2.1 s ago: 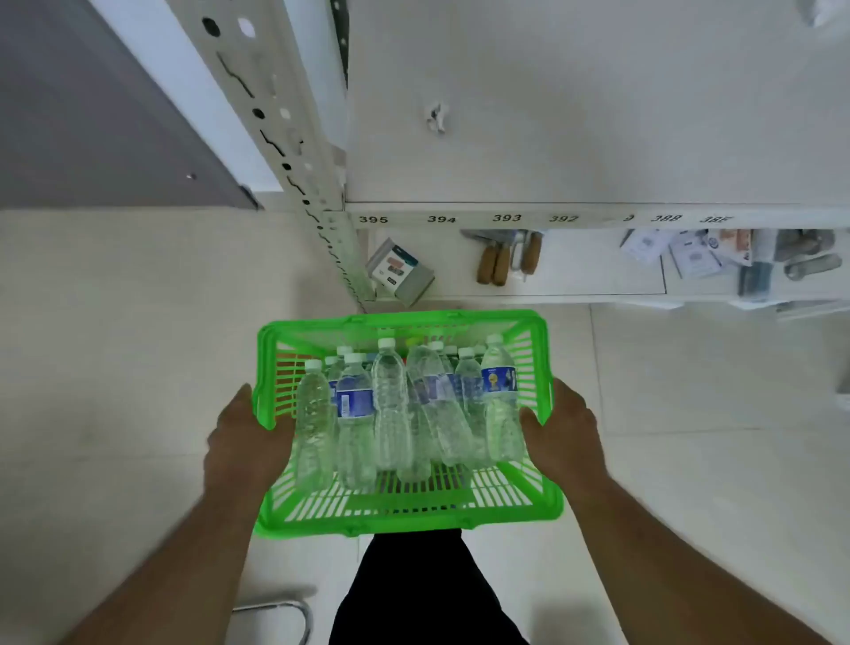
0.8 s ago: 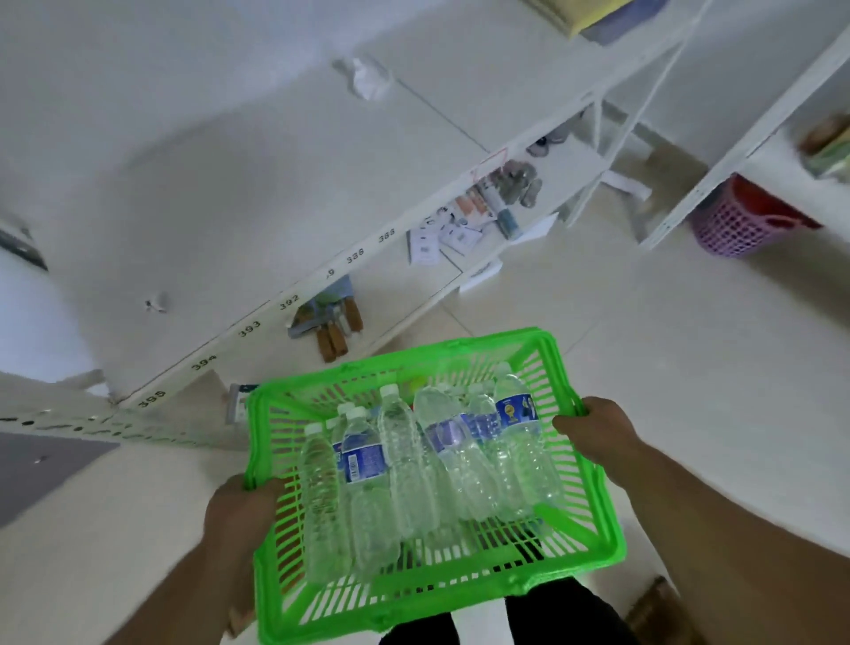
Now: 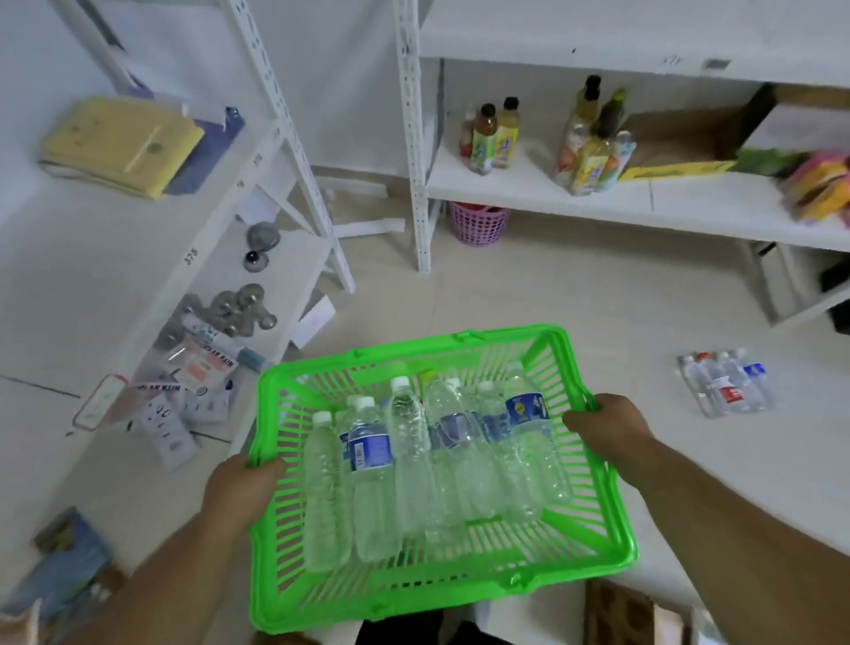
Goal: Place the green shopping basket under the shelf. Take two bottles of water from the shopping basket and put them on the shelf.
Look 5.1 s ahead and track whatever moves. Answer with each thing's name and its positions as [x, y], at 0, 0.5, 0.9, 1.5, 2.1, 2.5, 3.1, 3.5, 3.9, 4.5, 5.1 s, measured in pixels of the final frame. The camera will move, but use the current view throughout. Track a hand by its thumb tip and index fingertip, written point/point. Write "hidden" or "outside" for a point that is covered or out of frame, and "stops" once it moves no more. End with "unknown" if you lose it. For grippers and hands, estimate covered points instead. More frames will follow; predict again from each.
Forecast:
green shopping basket: [438, 476] [483, 319] [499, 268] [493, 275] [486, 287] stops
water bottle with blue label and white cap: [372, 479] [372, 479] [372, 479] [372, 479] [372, 479] [372, 479] [460, 289] [456, 269] [460, 192] [490, 15] outside
unlabeled water bottle with white cap: [412, 459] [412, 459] [412, 459] [412, 459] [412, 459] [412, 459] [476, 296] [476, 279] [492, 195] outside outside
left hand: [287, 466]/[282, 479] [382, 293]/[372, 305] [411, 245]/[408, 247] [439, 256]/[431, 265] [435, 275]/[432, 276] [459, 273]/[450, 269] [468, 300]/[454, 303] [462, 281]/[450, 285] [467, 208]/[459, 207] [496, 56]/[487, 41] outside
right hand: [566, 421]/[576, 429] [592, 316]/[599, 320] [587, 275]/[593, 276] [555, 284]/[557, 284] [541, 293]/[544, 294] [503, 267]/[508, 269] [471, 278]/[483, 287] [471, 262]/[481, 269] [485, 176]/[494, 184] outside outside

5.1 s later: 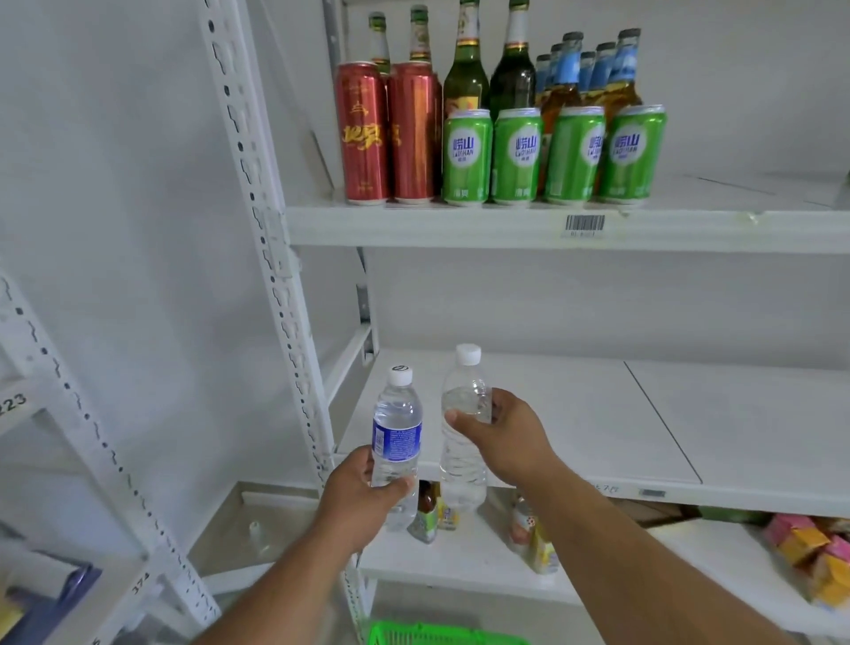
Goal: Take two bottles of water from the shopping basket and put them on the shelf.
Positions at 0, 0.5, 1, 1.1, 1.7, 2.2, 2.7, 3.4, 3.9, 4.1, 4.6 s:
water bottle with blue label and white cap: [396, 448] [386, 385] [398, 361] [398, 357] [396, 332] [399, 328] [398, 334] [398, 334] [398, 334] [398, 334] hidden
unlabeled water bottle with white cap: [465, 427] [441, 367] [440, 348] [438, 344] [428, 329] [426, 331] [425, 334] [425, 334] [425, 334] [425, 334] hidden
left hand: [410, 484]/[396, 458] [395, 405]/[381, 388] [407, 377]/[396, 366] [407, 373]/[395, 363] [404, 347]/[396, 341] [407, 342]/[395, 330] [398, 362]/[386, 342] [411, 453]/[403, 419] [434, 629]/[421, 586] outside/[409, 634] outside
right hand: [450, 412]/[461, 404] [426, 352]/[434, 347] [427, 333]/[442, 328] [426, 330]/[441, 324] [417, 318]/[434, 309] [415, 319]/[434, 311] [421, 336]/[442, 329] [433, 464]/[450, 435] [475, 617]/[488, 576] outside/[505, 635] outside

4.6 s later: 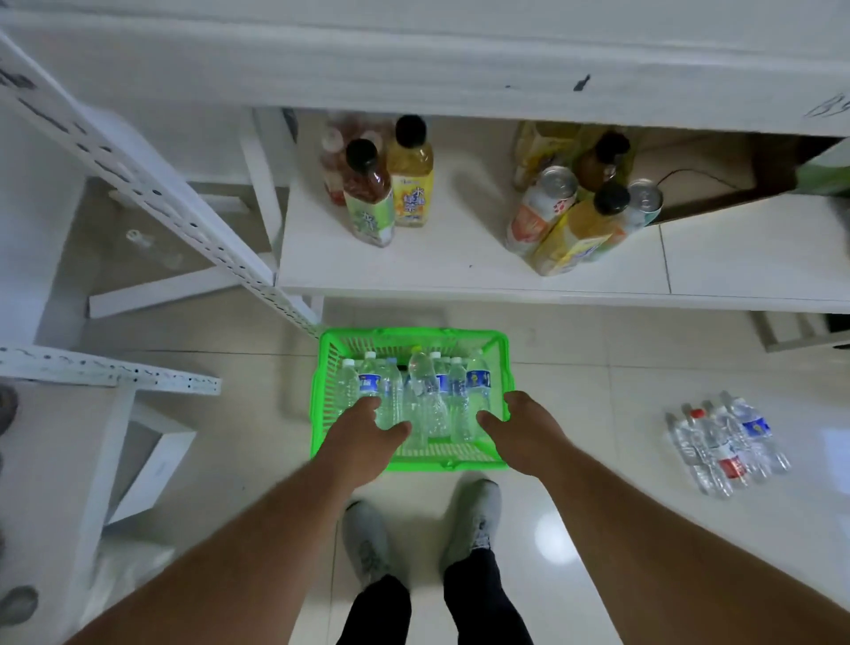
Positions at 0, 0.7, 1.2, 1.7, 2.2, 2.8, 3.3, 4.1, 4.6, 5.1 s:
water bottle with lime green cap: [426, 392] [426, 388] [424, 396] [425, 399] [425, 402] [422, 405] [390, 391] hidden hidden hidden
water bottle with dark blue label: [478, 391] [476, 390] [476, 387] [473, 389] [463, 392] [457, 391] [448, 367] hidden hidden hidden
left hand: [410, 424]/[376, 399] [445, 387]/[418, 389] [436, 401]/[412, 397] [437, 401]/[408, 395] [437, 405]/[409, 401] [434, 417]/[407, 412] [407, 421]/[379, 425] unknown
right hand: [479, 413]/[507, 395] [472, 386]/[479, 378] [471, 389]/[473, 385] [465, 387]/[481, 379] [455, 375]/[477, 376] [443, 374]/[456, 382] [435, 349]/[448, 351] unknown

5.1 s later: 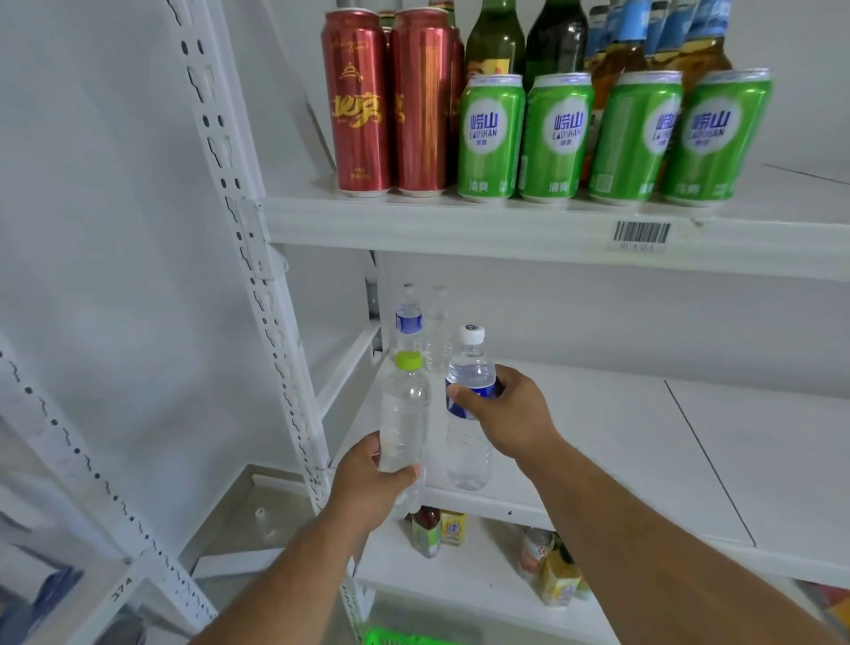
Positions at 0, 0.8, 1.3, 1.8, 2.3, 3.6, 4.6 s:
water bottle with lime green cap: [404, 432] [399, 366] [405, 351] [405, 345] stops
water bottle with dark blue label: [469, 407] [444, 346] [439, 334] [434, 335] [431, 339] [432, 347] [432, 347]
left hand: [419, 465]/[407, 440] [410, 393]/[403, 377] [414, 373]/[405, 359] [413, 367]/[406, 351] [408, 368]/[402, 351] [389, 512]/[380, 464] outside
right hand: [453, 387]/[464, 382] [434, 337]/[441, 332] [430, 327]/[436, 324] [427, 335]/[435, 334] [422, 341]/[432, 332] [424, 514]/[450, 464] outside

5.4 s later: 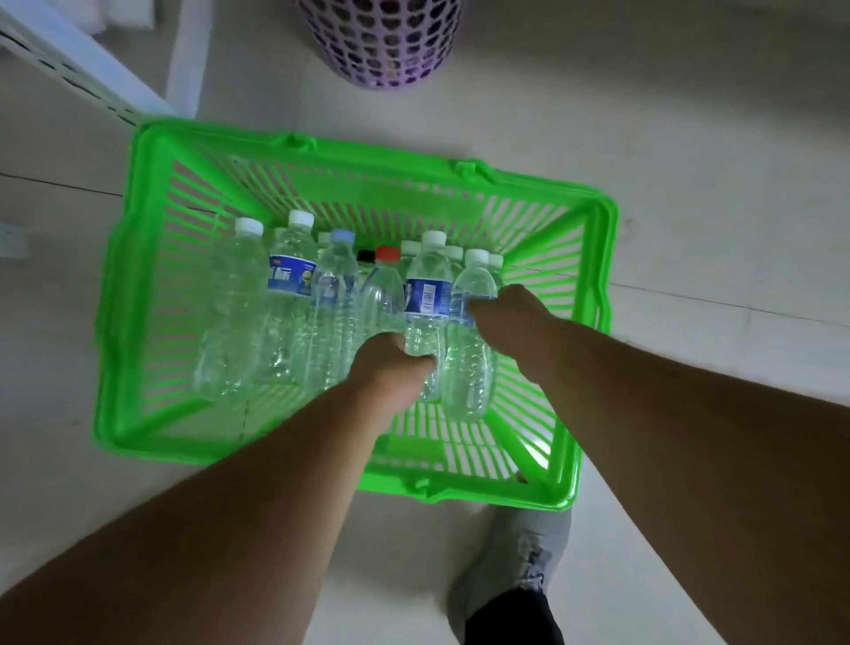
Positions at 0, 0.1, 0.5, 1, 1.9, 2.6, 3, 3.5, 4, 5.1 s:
water bottle with blue label and white cap: [426, 315] [427, 316] [431, 316] [381, 292] hidden hidden hidden hidden hidden hidden
unlabeled water bottle with white cap: [472, 337] [472, 335] [481, 337] [497, 292] hidden hidden hidden hidden hidden hidden
left hand: [433, 352]/[401, 331] [441, 353]/[402, 332] [460, 354]/[409, 341] [408, 400]/[358, 345] unknown

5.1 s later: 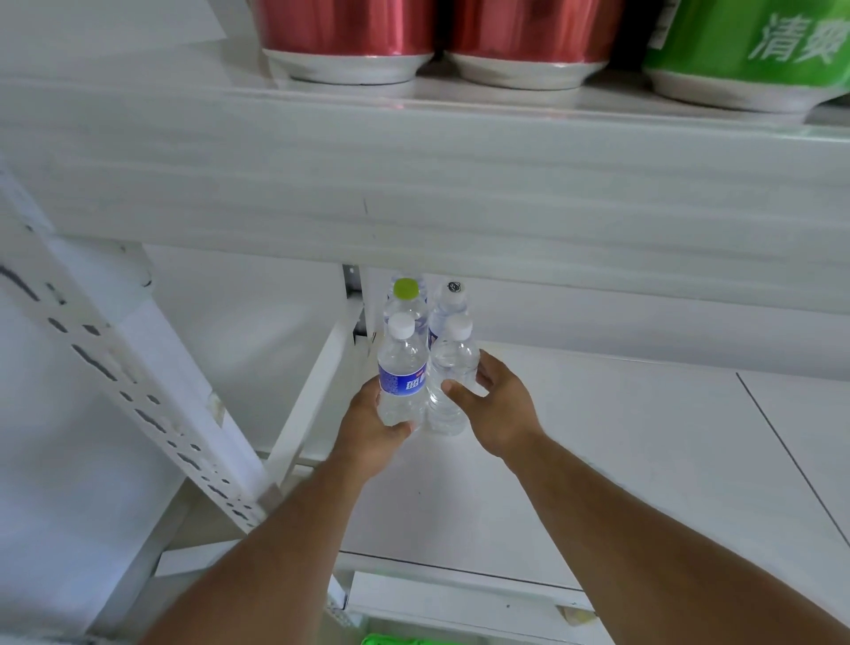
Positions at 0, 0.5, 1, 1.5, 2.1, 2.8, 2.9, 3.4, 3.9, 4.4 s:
left hand: [417, 424]/[389, 377] [402, 526]/[389, 453] outside outside outside outside outside outside outside outside
right hand: [447, 381]/[468, 351] [452, 508]/[486, 458] outside outside outside outside outside outside outside outside

